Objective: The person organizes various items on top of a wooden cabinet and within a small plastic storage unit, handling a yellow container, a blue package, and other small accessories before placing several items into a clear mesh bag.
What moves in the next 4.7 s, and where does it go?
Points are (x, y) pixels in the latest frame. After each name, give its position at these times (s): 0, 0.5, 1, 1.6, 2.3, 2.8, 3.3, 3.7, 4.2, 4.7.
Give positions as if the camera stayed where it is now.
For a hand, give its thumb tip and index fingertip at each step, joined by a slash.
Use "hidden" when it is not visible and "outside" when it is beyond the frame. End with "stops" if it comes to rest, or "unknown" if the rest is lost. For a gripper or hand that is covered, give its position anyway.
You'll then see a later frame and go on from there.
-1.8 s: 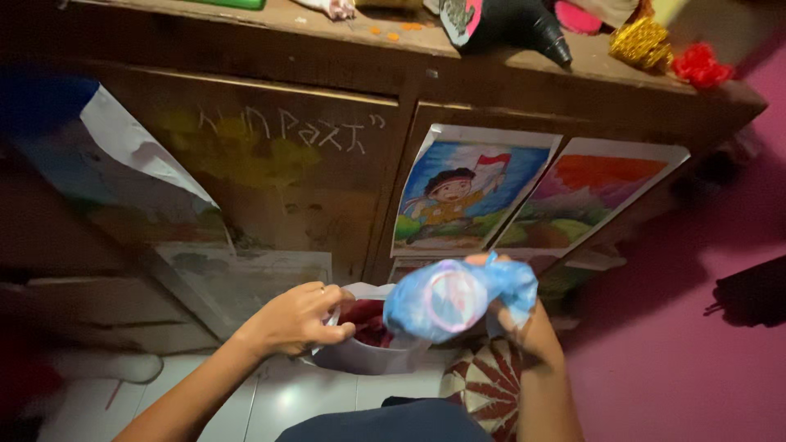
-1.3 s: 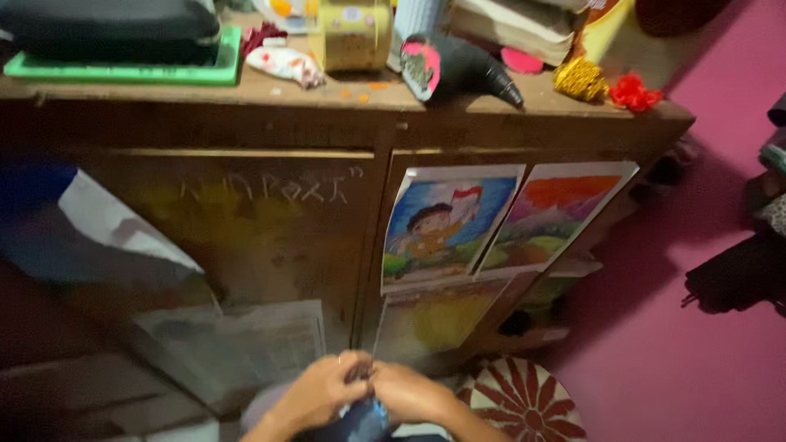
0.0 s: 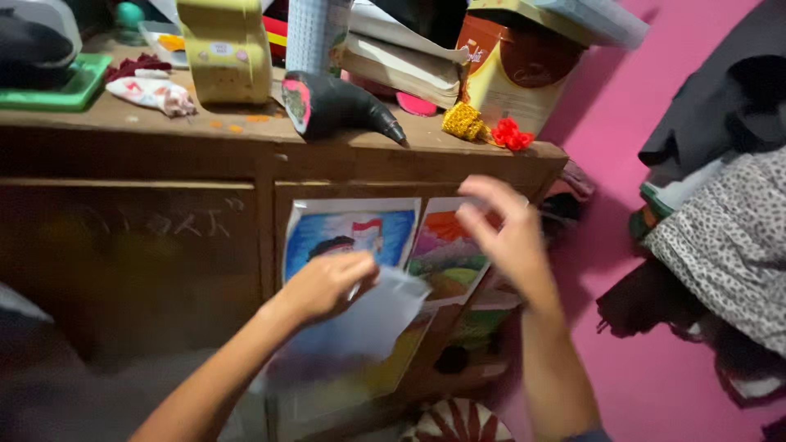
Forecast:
translucent zip bag: (344, 331) (404, 362) (402, 356) (391, 366) (381, 375) (355, 372) (323, 406) (329, 400) (335, 388) (329, 401)
gold and red scrunchies: (486, 128) (440, 127) (480, 127) (411, 421) (370, 361) (373, 344) (364, 353) (356, 363) (344, 375) (325, 394)
left hand: (359, 285)/(362, 278) (436, 298)/(424, 290) (409, 332)/(397, 315) (395, 434)/(403, 428) (349, 366)/(349, 358) (317, 340)/(314, 339) (328, 348)/(326, 348) (314, 347)/(312, 348) (285, 345)/(282, 345) (241, 367)/(240, 367)
right hand: (460, 213)/(461, 191) (419, 139)/(445, 115) (485, 149)/(484, 126) (421, 426)/(400, 413) (380, 375)/(361, 354) (381, 360)/(357, 337) (338, 349)/(337, 337) (341, 349)/(344, 341) (391, 347)/(390, 338) (410, 351)/(410, 345)

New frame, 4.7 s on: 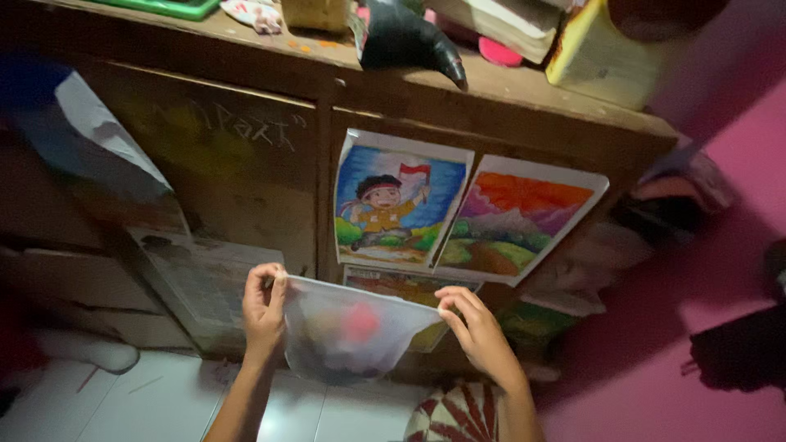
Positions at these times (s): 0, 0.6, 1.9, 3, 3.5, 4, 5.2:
translucent zip bag: (351, 331) (311, 351) (219, 333) (269, 309) (248, 300) (236, 297) outside
gold and red scrunchies: (348, 323) (316, 337) hidden (273, 283) (244, 285) (209, 279) hidden
left hand: (283, 277)/(283, 276) (231, 301)/(233, 297) (227, 278)/(224, 272) (262, 307)/(264, 300) (218, 265)/(229, 280) (212, 241)/(220, 264) outside
right hand: (444, 312)/(445, 307) (377, 325)/(378, 293) (249, 275)/(251, 277) (338, 261)/(322, 253) (349, 235)/(358, 228) (212, 304)/(231, 236) outside

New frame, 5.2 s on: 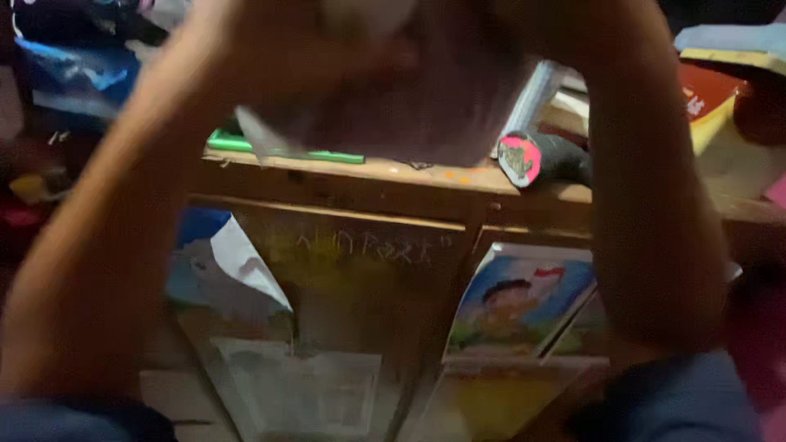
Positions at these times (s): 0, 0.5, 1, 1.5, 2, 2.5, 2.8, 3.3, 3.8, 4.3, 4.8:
translucent zip bag: (393, 86) (376, 27) outside outside outside outside (398, 10) (390, 43) (391, 12) stops
small clear plastic box: (404, 106) (404, 106) (404, 106) (398, 96) (406, 42) outside outside outside (397, 42) (376, 9) (355, 34)
right hand: (465, 92)/(457, 74) (406, 36)/(405, 33) (420, 88)/(420, 88) (411, 127)/(422, 80) (422, 61)/(443, 21) outside outside (446, 12)/outside (419, 81)/(406, 20) (399, 62)/(395, 1) (389, 86)/(376, 25)

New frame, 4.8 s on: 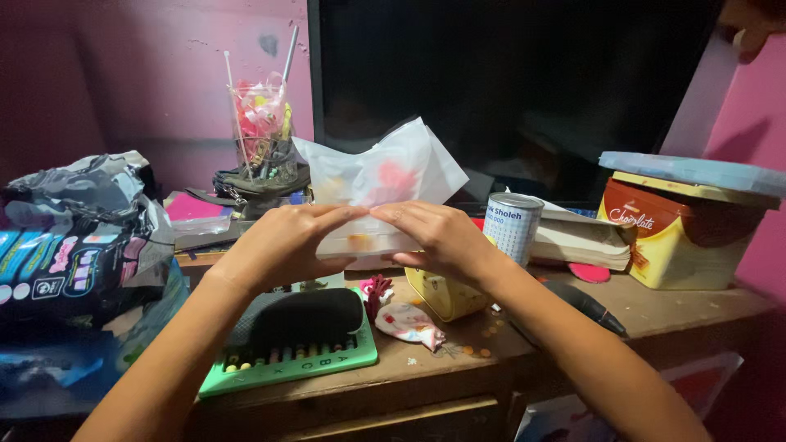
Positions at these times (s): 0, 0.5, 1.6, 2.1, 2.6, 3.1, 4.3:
small clear plastic box: (366, 233) (365, 227) (224, 194) (207, 197) (188, 200) stops
yellow bear-shaped tin: (448, 291) (448, 291) (448, 291) (448, 291) (448, 291) (461, 277) (479, 288)
left hand: (350, 263)/(366, 209) (351, 251)/(359, 205) (223, 188)/(226, 124) (117, 201)/(121, 139) (182, 198)/(196, 139) (425, 356)/(447, 301) (403, 301)/(397, 295)
right hand: (393, 260)/(373, 210) (390, 247)/(377, 204) (217, 201)/(235, 184) (185, 208)/(186, 165) (242, 192)/(249, 152) (445, 250)/(466, 203) (440, 238)/(456, 212)

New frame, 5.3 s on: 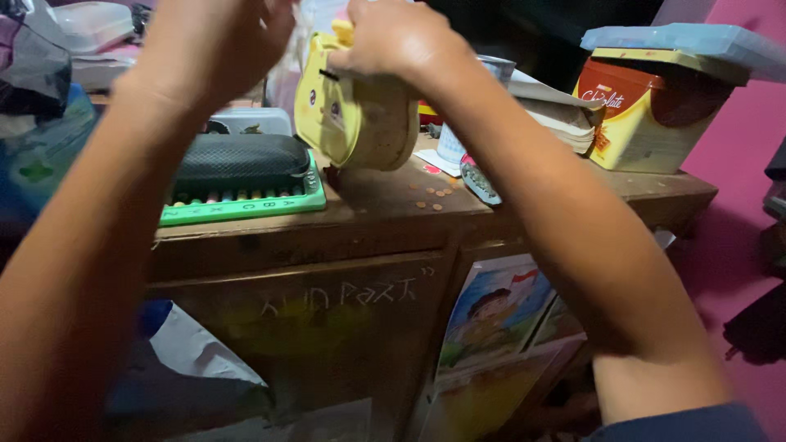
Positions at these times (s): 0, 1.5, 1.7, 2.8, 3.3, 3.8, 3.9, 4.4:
yellow bear-shaped tin: (356, 108) (361, 150) (378, 148) (377, 145) (312, 156) (327, 159) (329, 145) (329, 145)
maroon hair clip: hidden hidden hidden (177, 105) hidden hidden hidden (159, 96)
small white wrapper scrap: hidden hidden hidden hidden hidden (313, 66) (327, 68) (407, 201)
right hand: (338, 64)/(360, 27) (360, 108)/(394, 86) (371, 110)/(399, 83) (382, 110)/(410, 79) (320, 123)/(342, 88) (319, 124)/(354, 78) (355, 111)/(371, 54) (417, 186)/(401, 170)

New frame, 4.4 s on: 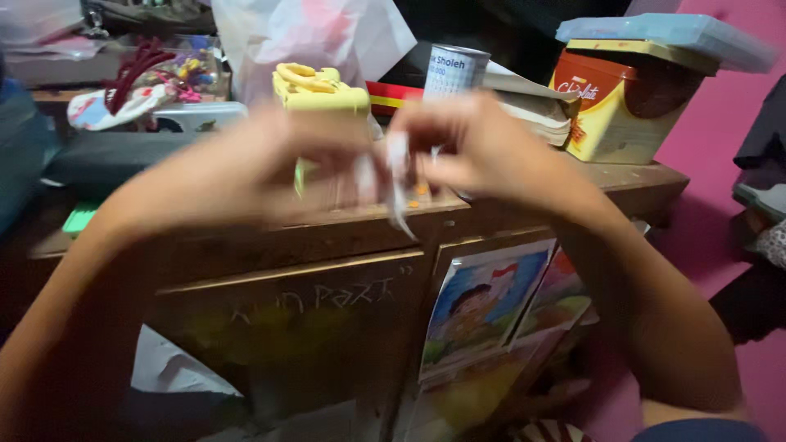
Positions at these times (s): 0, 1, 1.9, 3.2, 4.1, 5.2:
paper tag with barcodes: (414, 159) (414, 159) (414, 159) (416, 126) (436, 183) (439, 289)
left hand: (361, 176)/(377, 158) (402, 146)/(409, 113) (378, 197)/(405, 131) (381, 203)/(375, 178) (379, 211)/(377, 187) (416, 308)/(429, 297)
right hand: (407, 168)/(391, 152) (413, 136)/(410, 92) (416, 151)/(406, 131) (455, 132)/(448, 121) (475, 170)/(463, 162) (436, 238)/(426, 229)

